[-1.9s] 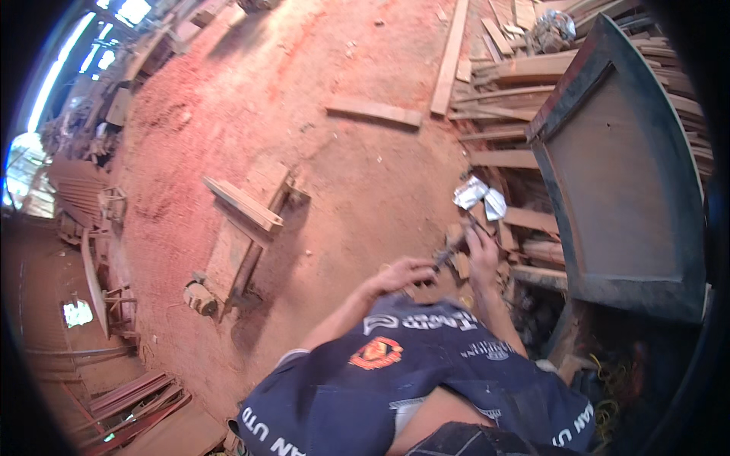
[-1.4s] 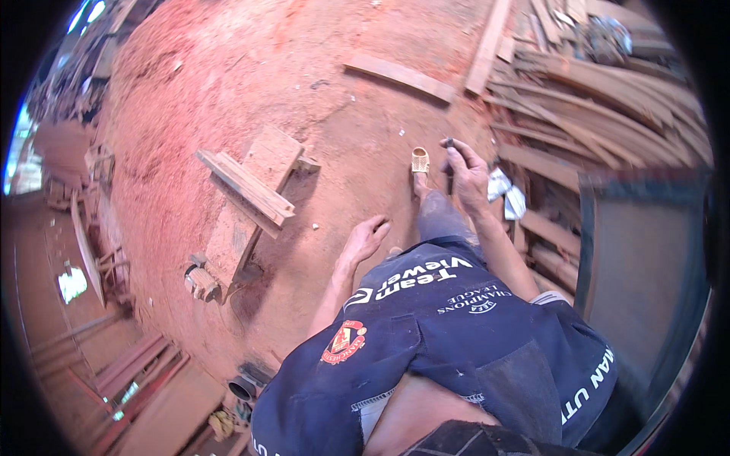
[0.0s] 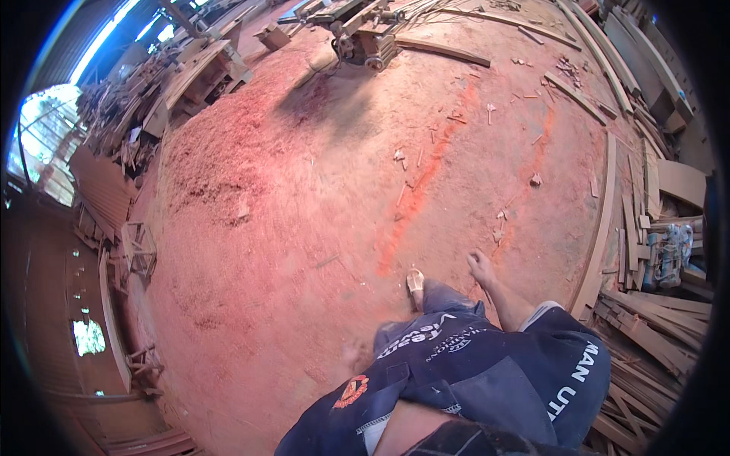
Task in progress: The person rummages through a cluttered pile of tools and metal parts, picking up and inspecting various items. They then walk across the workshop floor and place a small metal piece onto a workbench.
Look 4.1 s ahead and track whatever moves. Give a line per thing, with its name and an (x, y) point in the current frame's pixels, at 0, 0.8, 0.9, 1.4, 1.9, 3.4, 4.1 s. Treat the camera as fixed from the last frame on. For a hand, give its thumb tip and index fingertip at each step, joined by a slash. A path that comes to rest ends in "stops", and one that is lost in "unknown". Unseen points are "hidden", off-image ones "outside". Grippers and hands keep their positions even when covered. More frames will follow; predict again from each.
dark thin metal wrench: (476, 271) (481, 136) (509, 150) (430, 337) (396, 425) outside hidden
left hand: (359, 337)/(361, 339) (352, 163)/(353, 170) (379, 157)/(377, 162) (512, 181)/(509, 181) (505, 341)/(503, 341) outside outside
right hand: (469, 257)/(469, 257) (478, 125)/(477, 130) (505, 140)/(503, 146) (445, 377)/(446, 369) (409, 449)/(409, 437) outside outside

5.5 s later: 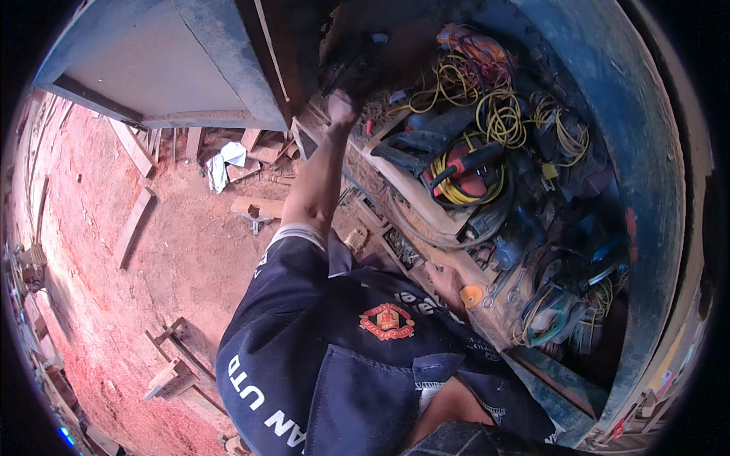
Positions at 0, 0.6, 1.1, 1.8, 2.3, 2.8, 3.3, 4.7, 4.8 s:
dark thin metal wrench: hidden hidden hidden hidden (409, 213) (360, 89) (245, 218) (52, 280) (56, 271)
steel chisel bit with round shank: hidden hidden hidden hidden (336, 101) (253, 191) (208, 249) (60, 325) (57, 330)
left hand: (355, 90)/(353, 85) (359, 99)/(361, 91) (359, 72)/(355, 70) (361, 76)/(354, 76) (324, 132)/(327, 135) (248, 217)/(253, 209) (215, 273)/(222, 267) (59, 324)/(62, 321) (56, 328)/(58, 324)
right hand: (430, 262)/(433, 272) (431, 291)/(430, 300) (438, 293)/(436, 299) (438, 268)/(443, 277) (398, 174)/(394, 189) (381, 52)/(376, 51) (213, 201)/(214, 197) (49, 288)/(52, 286) (56, 279)/(59, 275)

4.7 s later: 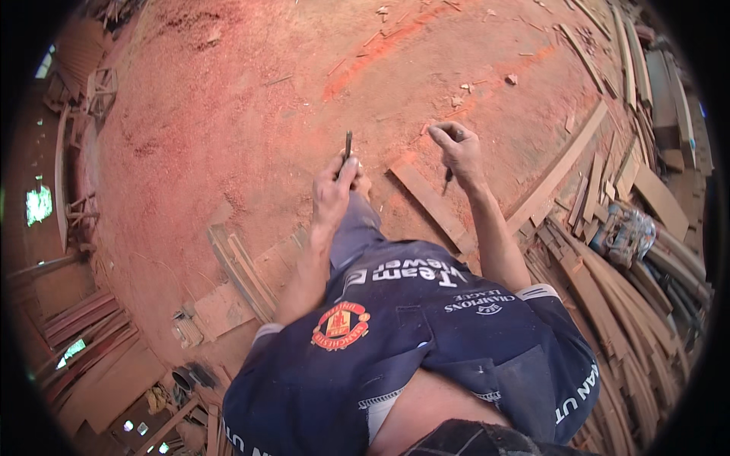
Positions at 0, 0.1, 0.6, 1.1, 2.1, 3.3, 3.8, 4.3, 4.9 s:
dark thin metal wrench: (449, 168) (448, 131) (424, 36) outside outside hidden outside hidden hidden
steel chisel bit with round shank: (347, 153) (330, 110) (294, 15) outside outside hidden hidden hidden hidden
left hand: (353, 162)/(358, 170) (336, 114)/(345, 123) (297, 7)/(303, 15) outside outside outside outside outside outside
right hand: (434, 134)/(432, 138) (433, 125)/(436, 128) (427, 149)/(433, 159) outside outside unknown

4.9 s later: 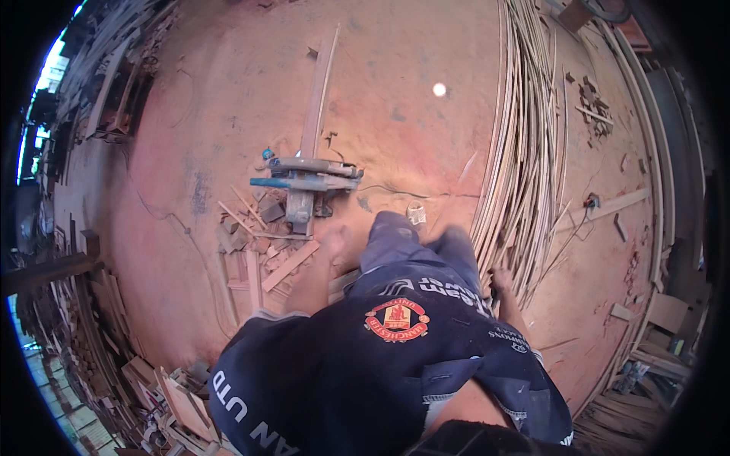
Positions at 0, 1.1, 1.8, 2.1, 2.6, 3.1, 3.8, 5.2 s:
left hand: (347, 229)/(343, 235) (273, 151)/(276, 158) outside outside outside outside outside outside
right hand: (494, 259)/(493, 267) outside outside outside outside outside outside outside

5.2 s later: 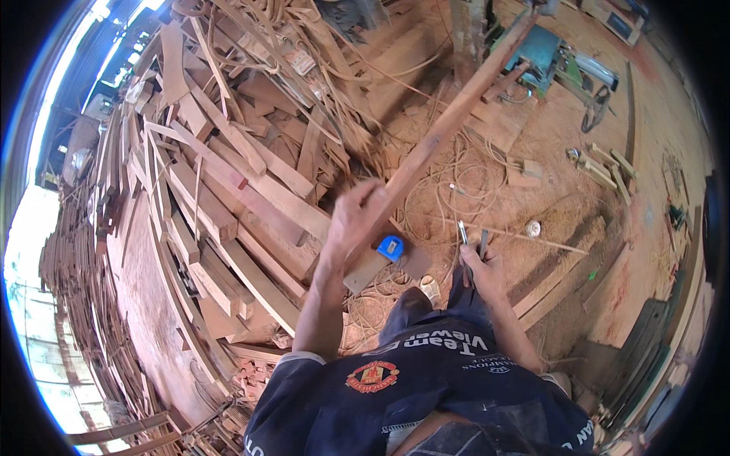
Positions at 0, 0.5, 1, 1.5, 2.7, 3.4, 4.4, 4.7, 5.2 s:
dark thin metal wrench: (480, 253) (489, 169) (493, 140) (430, 95) (503, 124) (519, 143) (513, 144) (517, 145) (528, 159)
steel chisel bit with round shank: (464, 251) (478, 174) (485, 139) (429, 97) (500, 120) (513, 140) (519, 144) (523, 145) (528, 159)
long rusty metal bit: hidden hidden (285, 45) (363, 70) (482, 105) (501, 119) (520, 127) (524, 127) (527, 139)
left hand: (383, 190)/(381, 183) (290, 35)/(279, 45) (285, 44)/(295, 45) (385, 94)/(396, 94) (289, 35)/(287, 43) (285, 32)/(279, 32) unknown
right hand: (465, 245)/(465, 260) (475, 169)/(479, 177) (480, 132)/(485, 142) (415, 91)/(410, 94) (490, 114)/(495, 125) (505, 136)/(507, 145) (510, 141)/(507, 153) (512, 145)/(510, 157) (519, 151)/(517, 160)

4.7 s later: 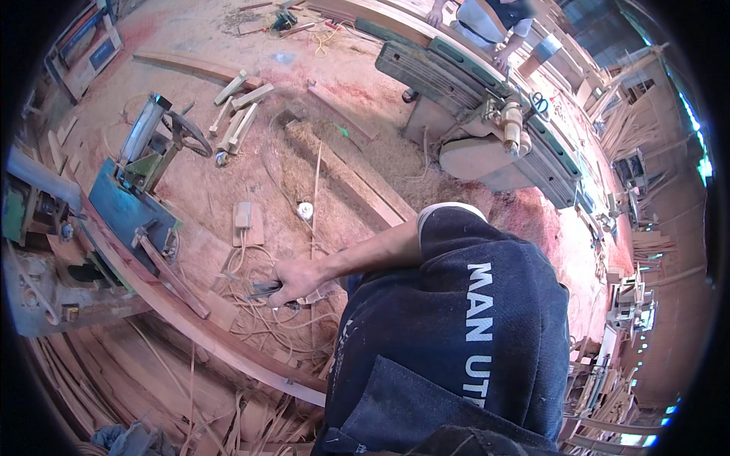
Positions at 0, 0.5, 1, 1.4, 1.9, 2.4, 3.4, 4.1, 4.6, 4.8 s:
dark thin metal wrench: (271, 294) (286, 279) (301, 265) (287, 272) (292, 275) (297, 279) (300, 273) (297, 268) stops
steel chisel bit with round shank: (269, 286) (284, 278) (299, 270) (296, 274) (293, 279) (290, 284) (294, 280) (292, 275) stops
long rusty metal bit: (244, 283) (257, 278) (270, 274) (264, 289) (277, 287) (264, 294) (265, 293) (264, 286) stops
right hand: (277, 305)/(286, 301) (286, 299)/(292, 296) (281, 273)/(295, 271) (280, 286)/(292, 280) (287, 283)/(298, 278) (281, 290)/(295, 286) (282, 289)/(295, 284) (280, 283)/(293, 279) stops

